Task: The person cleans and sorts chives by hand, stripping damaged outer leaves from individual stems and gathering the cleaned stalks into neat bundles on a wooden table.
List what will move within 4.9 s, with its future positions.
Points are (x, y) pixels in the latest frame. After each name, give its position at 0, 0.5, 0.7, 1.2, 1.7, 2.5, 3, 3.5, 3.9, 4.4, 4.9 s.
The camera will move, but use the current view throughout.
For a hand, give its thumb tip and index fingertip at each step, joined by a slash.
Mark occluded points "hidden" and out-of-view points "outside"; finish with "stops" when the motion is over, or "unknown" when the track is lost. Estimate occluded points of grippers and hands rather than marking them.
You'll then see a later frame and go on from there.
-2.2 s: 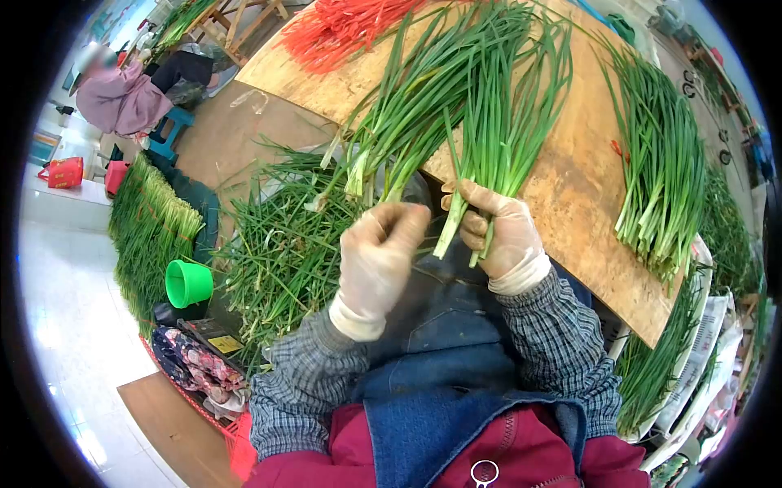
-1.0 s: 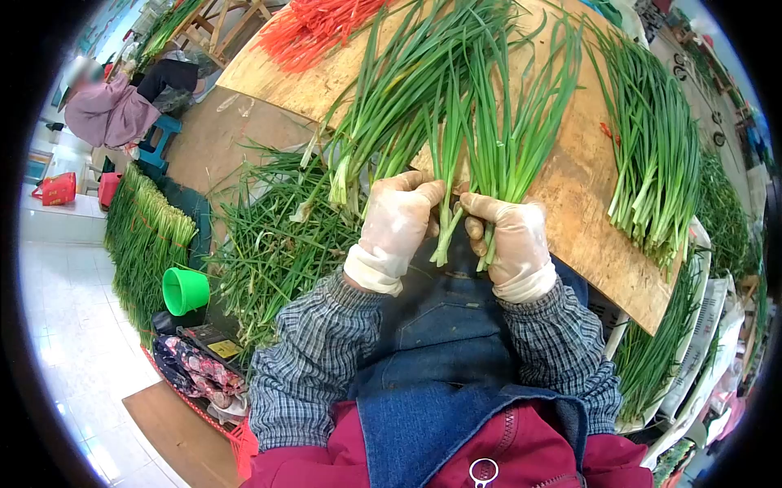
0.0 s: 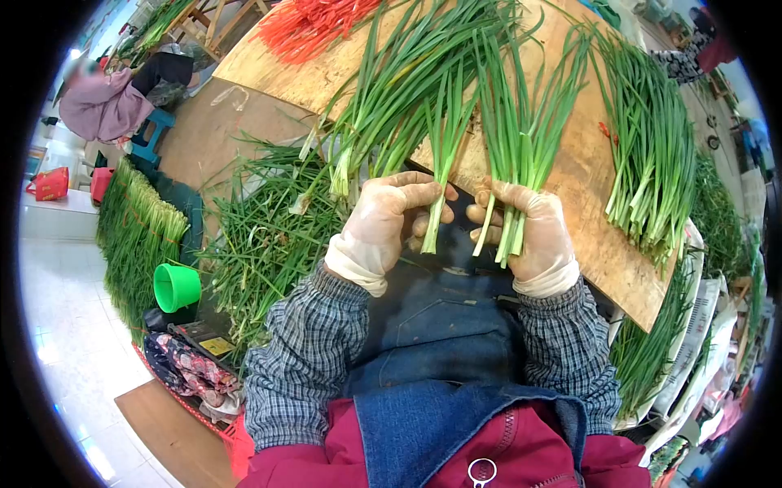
bunch of chives: (523, 140) (507, 136) (508, 136) (502, 135) (535, 140) (526, 139) (521, 149) (525, 155) (509, 156) (520, 158) (524, 168)
chive stalk with loose sheath: (441, 181) (452, 185) (452, 185) (446, 192) (406, 167) hidden hidden hidden hidden hidden hidden
thin chive stalk: hidden hidden hidden hidden hidden hidden (474, 198) (471, 206) (397, 245) hidden hidden
left hand: (437, 187)/(448, 195) (446, 185)/(447, 197) (442, 186)/(447, 193) (449, 193)/(449, 192) (414, 176)/(418, 178) (233, 319)/(237, 315) (460, 239)/(448, 242) (455, 232)/(453, 237) (333, 293)/(341, 289) (420, 309)/(429, 312) (415, 296)/(422, 294)
right hand: (501, 180)/(491, 181) (461, 176)/(465, 178) (467, 178)/(473, 174) (461, 179)/(462, 186) (524, 174)/(507, 166) (518, 165)/(485, 170) (490, 176)/(475, 177) (496, 178)/(478, 173) (478, 183)/(463, 182) (488, 183)/(470, 178) (506, 204)/(480, 196)

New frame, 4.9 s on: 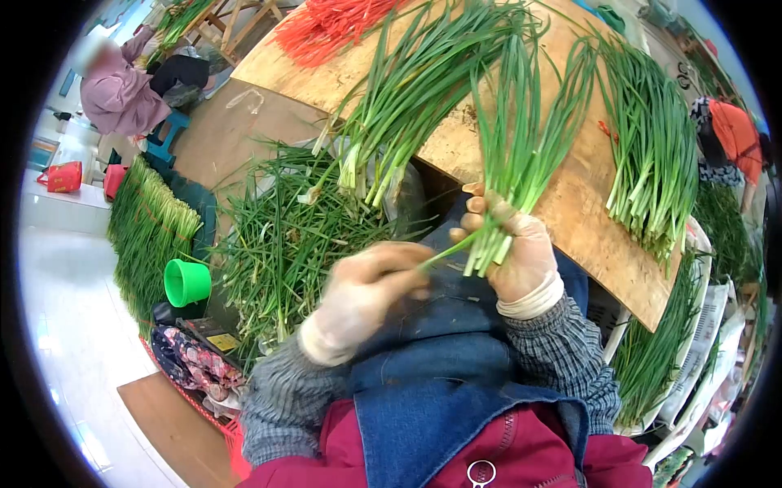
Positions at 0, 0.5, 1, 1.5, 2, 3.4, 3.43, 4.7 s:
bunch of chives: (519, 159) (598, 109) (527, 130) (534, 131) (533, 119) (531, 116) (533, 115) (555, 120)
long chive stalk: hidden hidden hidden hidden hidden (469, 138) (471, 137) (539, 179)
left hand: (416, 278)/(423, 278) (376, 232)/(360, 205) (251, 314)/(249, 311) (283, 208)/(281, 199) (324, 131)/(312, 133) outside outside (272, 184)/(272, 182)
right hand: (502, 193)/(479, 186) (589, 143)/(549, 131) (498, 161)/(475, 161) (504, 167)/(482, 164) (505, 164)/(482, 162) (519, 180)/(496, 163) (523, 180)/(500, 163) (551, 189)/(535, 170)

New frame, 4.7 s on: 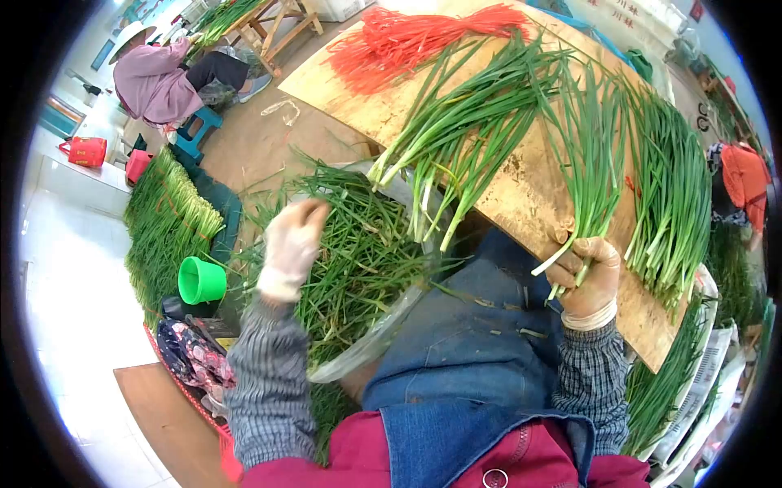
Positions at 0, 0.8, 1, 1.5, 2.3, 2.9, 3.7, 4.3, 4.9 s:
bunch of chives: (594, 183) (579, 182) (579, 190) (579, 191) (590, 191) (589, 190) (587, 192) (587, 191) (575, 212)
thick chive stalk: hidden (526, 205) (525, 229) (525, 230) (537, 230) (542, 223) (527, 225) (540, 226) (553, 257)
left hand: (325, 208)/(322, 205) (487, 268)/(508, 238) (502, 300)/(497, 255) (521, 224)/(521, 226) (537, 225)/(528, 230) (541, 244)/(533, 222) (531, 221)/(528, 222) (301, 288)/(287, 284) (501, 272)/(494, 262)
right hand: (584, 244)/(571, 226) (533, 209)/(533, 213) (538, 219)/(539, 224) (537, 216)/(535, 221) (546, 214)/(545, 218) (545, 211)/(545, 213) (541, 210)/(543, 209) (556, 206)/(554, 207) (554, 248)/(544, 247)

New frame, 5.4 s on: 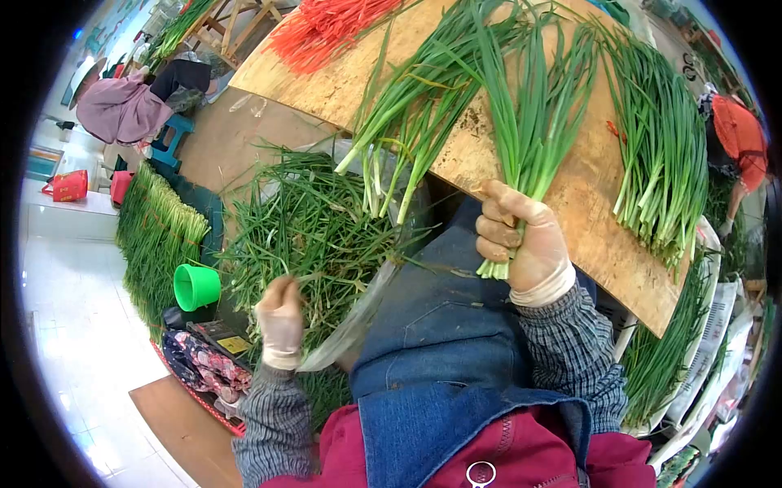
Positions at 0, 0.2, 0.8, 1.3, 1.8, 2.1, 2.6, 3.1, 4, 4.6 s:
bunch of chives: (533, 146) (496, 137) (520, 150) (532, 153) (525, 144) (527, 143) (532, 143) (527, 137) (529, 152) (535, 146)
slender chive stalk: (419, 171) (419, 171) (469, 187) (480, 200) (497, 203) hidden hidden hidden hidden hidden
yellowed chive leaf: hidden hidden (403, 170) (403, 170) (403, 170) (403, 170) (328, 251) hidden hidden hidden
leafy chive stalk: (370, 129) (370, 129) (370, 129) (370, 129) (370, 129) (370, 129) (370, 129) (384, 132) (480, 197) (523, 209)
small chive stalk: hidden hidden (419, 177) (419, 177) (419, 177) (419, 177) (419, 177) (419, 177) (419, 177) (449, 186)
left hand: (294, 285)/(296, 277) (303, 288)/(299, 277) (458, 252)/(454, 237) (474, 212)/(478, 226) (296, 315)/(287, 313) (434, 195)/(403, 200) (295, 314)/(295, 312) (372, 189)/(362, 176) (387, 257)/(391, 261) (446, 222)/(438, 219)
right hand: (504, 186)/(491, 190) (454, 181)/(450, 186) (476, 190)/(473, 194) (486, 197)/(486, 202) (500, 180)/(489, 183) (500, 184)/(484, 180) (507, 178)/(490, 177) (500, 177)/(484, 177) (484, 197)/(475, 201) (523, 184)/(511, 185)

